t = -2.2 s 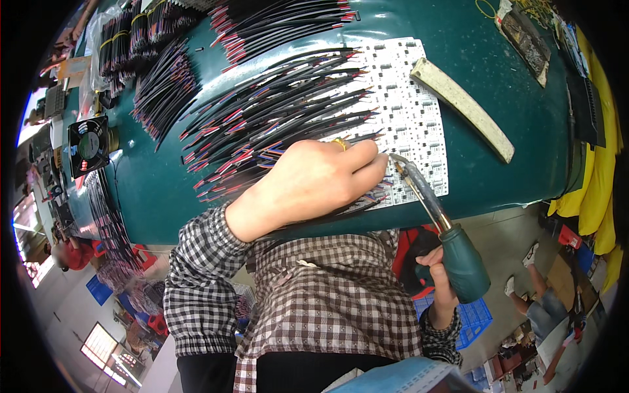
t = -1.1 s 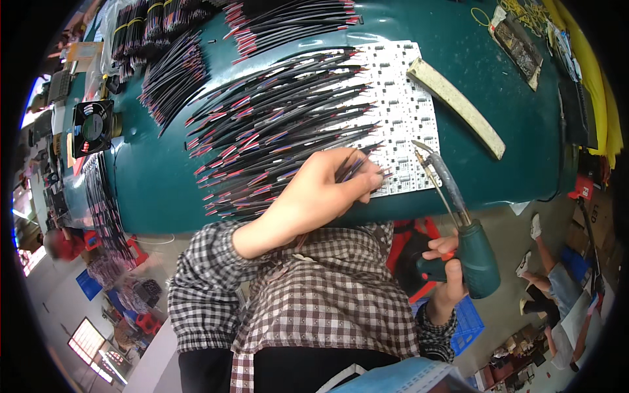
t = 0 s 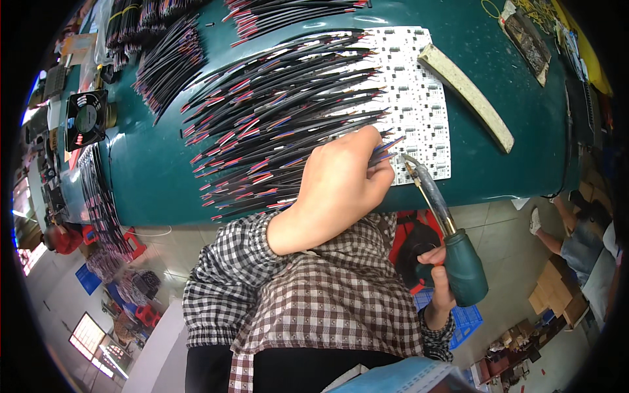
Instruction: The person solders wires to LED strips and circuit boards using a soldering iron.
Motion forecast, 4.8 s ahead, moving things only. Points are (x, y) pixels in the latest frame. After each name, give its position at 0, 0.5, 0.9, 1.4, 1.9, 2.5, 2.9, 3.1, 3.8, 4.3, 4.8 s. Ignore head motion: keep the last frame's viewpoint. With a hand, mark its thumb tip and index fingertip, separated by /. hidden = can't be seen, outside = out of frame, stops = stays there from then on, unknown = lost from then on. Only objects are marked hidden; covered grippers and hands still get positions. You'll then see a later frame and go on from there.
green soldering gun: (457, 246) (454, 243) (452, 242) (454, 247) (461, 244) (454, 239) (451, 238) (448, 241) (473, 243) (477, 244) (469, 242)
small bunch of black wires with blue and red tips: (378, 153) (379, 154) (379, 154) (379, 154) (376, 158) (379, 155) (378, 153) (378, 153) (289, 198) (362, 167) (367, 168)
right hand: (434, 267)/(433, 254) (422, 265)/(430, 252) (420, 264)/(430, 252) (414, 268)/(431, 248) (437, 269)/(436, 247) (431, 261)/(428, 247) (423, 260)/(430, 243) (415, 260)/(430, 242) (449, 264)/(446, 238) (453, 265)/(463, 229) (446, 263)/(452, 232)

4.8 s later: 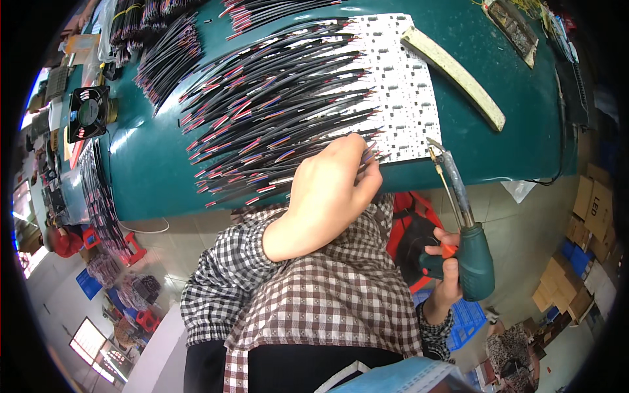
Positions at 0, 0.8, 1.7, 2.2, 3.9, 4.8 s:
green soldering gun: (472, 239) (452, 247) (447, 248) (454, 243) (448, 247) (529, 175)
small bunch of black wires with blue and red tips: (364, 164) (369, 165) (370, 170) (364, 164) (381, 175) (204, 141)
left hand: (368, 165)/(359, 161) (376, 167)/(362, 166) (378, 171)/(362, 169) (371, 164)/(356, 164) (380, 174)/(372, 173) (214, 119)/(210, 116)
right hand: (448, 261)/(453, 229) (420, 269)/(431, 251) (412, 271)/(424, 255) (428, 264)/(435, 237) (413, 269)/(424, 253) (540, 186)/(520, 158)

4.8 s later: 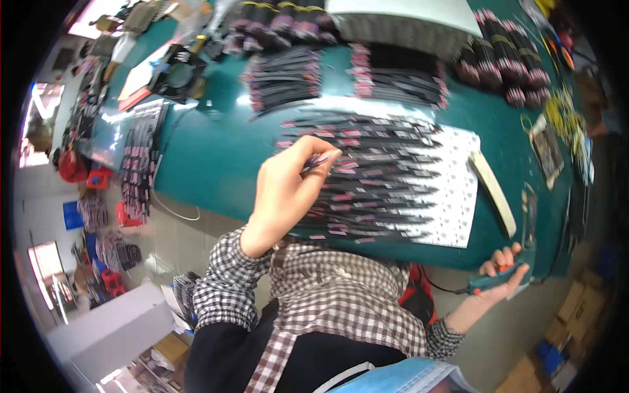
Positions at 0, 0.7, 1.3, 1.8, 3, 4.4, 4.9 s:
green soldering gun: (521, 260) (566, 267) (550, 250) (543, 246) (565, 269) (557, 255) (557, 250)
bunch of black wires with red and white tips: hidden hidden hidden (412, 65) (331, 70) (485, 156) (450, 156)
cream flat bar: (495, 192) (495, 192) (495, 192) (495, 192) (495, 192) (534, 205) (533, 199)
left hand: (330, 153)/(325, 148) (340, 68)/(343, 57) (436, 80)/(443, 72) (432, 66)/(430, 56) outside/(371, 13) (506, 190)/(511, 173) (489, 155)/(483, 161)
right hand: (527, 269)/(517, 247) (557, 262)/(549, 244) (554, 253)/(547, 235) (546, 250)/(537, 231) (560, 280)/(554, 252) (556, 265)/(550, 242) (553, 266)/(544, 237)

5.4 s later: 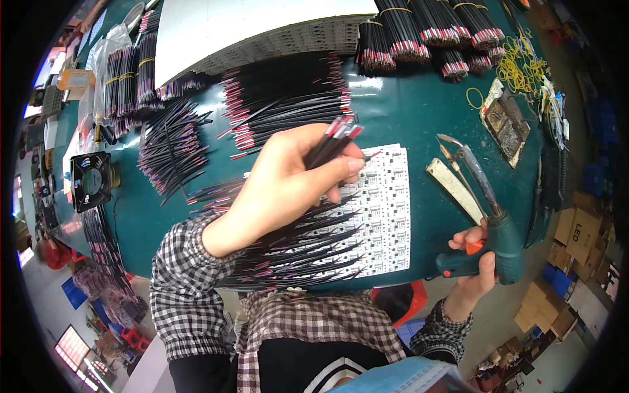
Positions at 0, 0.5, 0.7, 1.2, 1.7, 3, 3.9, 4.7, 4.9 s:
green soldering gun: (501, 228) (463, 240) (450, 244) (445, 245) (445, 245) (445, 245) (444, 246) (451, 239) (447, 238)
bunch of black wires with red and white tips: (316, 159) (352, 159) (352, 160) (352, 159) (353, 159) (353, 161) (354, 160) (359, 171) (353, 168)
left hand: (363, 166)/(359, 161) (363, 164)/(346, 168) (362, 164)/(345, 168) (360, 165)/(343, 169) (361, 167)/(345, 169) (361, 166)/(346, 169) stops
right hand: (488, 254)/(481, 215) (451, 262)/(448, 230) (434, 266)/(429, 246) (416, 267)/(431, 242) (416, 267)/(432, 242) (415, 267)/(431, 240) (414, 267)/(430, 241) (435, 258)/(428, 242) (422, 261)/(428, 242)

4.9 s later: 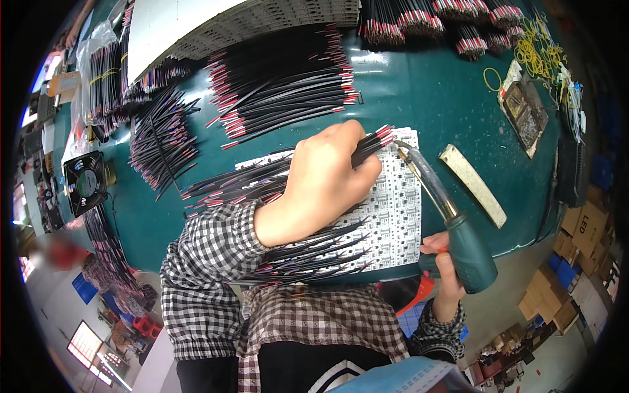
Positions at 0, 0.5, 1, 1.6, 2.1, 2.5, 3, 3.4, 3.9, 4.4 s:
green soldering gun: (460, 231) (455, 228) (453, 227) (466, 234) (477, 240) (474, 243) (471, 246) (459, 248) (451, 245) (449, 245)
bunch of black wires with red and white tips: (360, 152) (358, 147) (357, 146) (355, 146) (343, 160) (344, 174) (346, 174) (352, 166) stops
left hand: (368, 155)/(353, 148) (366, 149)/(354, 147) (366, 150)/(352, 148) (364, 150)/(348, 145) (366, 171)/(366, 167) (366, 179)/(359, 169) (365, 178)/(355, 171) (361, 171)/(349, 166) stops
right hand: (433, 254)/(439, 233) (423, 252)/(435, 230) (419, 253)/(434, 228) (446, 256)/(443, 229) (459, 264)/(463, 226) (456, 266)/(453, 237) (453, 267)/(451, 237) (440, 269)/(436, 251) (423, 266)/(432, 249) (419, 267)/(431, 247)

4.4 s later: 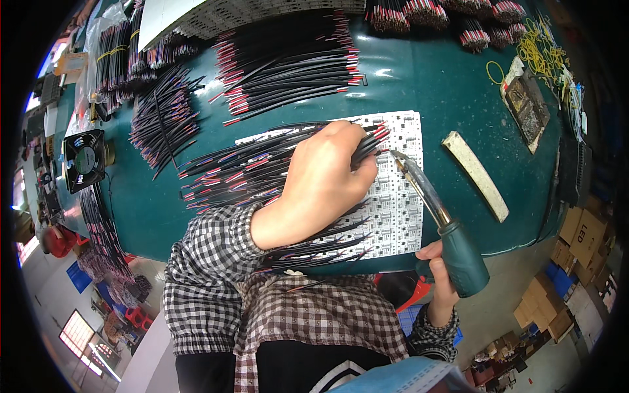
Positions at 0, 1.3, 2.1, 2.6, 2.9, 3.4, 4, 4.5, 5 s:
green soldering gun: (452, 238) (459, 239) (452, 236) (454, 237) (442, 233) (473, 245) (461, 232) (466, 234) (458, 228)
bunch of black wires with red and white tips: (358, 151) (364, 153) (363, 152) (359, 151) (349, 151) (368, 140) (351, 136) (360, 148) (369, 151)
left hand: (367, 157)/(354, 150) (370, 156)/(356, 145) (370, 155)/(356, 146) (364, 155)/(351, 147) (360, 156)/(343, 151) (379, 150)/(371, 137) (366, 144)/(358, 135) (369, 152)/(359, 142) (376, 155)/(366, 145)
right hand: (421, 260)/(434, 240) (427, 260)/(441, 236) (421, 258)/(433, 238) (420, 258)/(436, 233) (416, 250)/(434, 226) (445, 261)/(464, 231) (440, 249)/(454, 227) (437, 260)/(453, 224) (429, 255)/(437, 230)

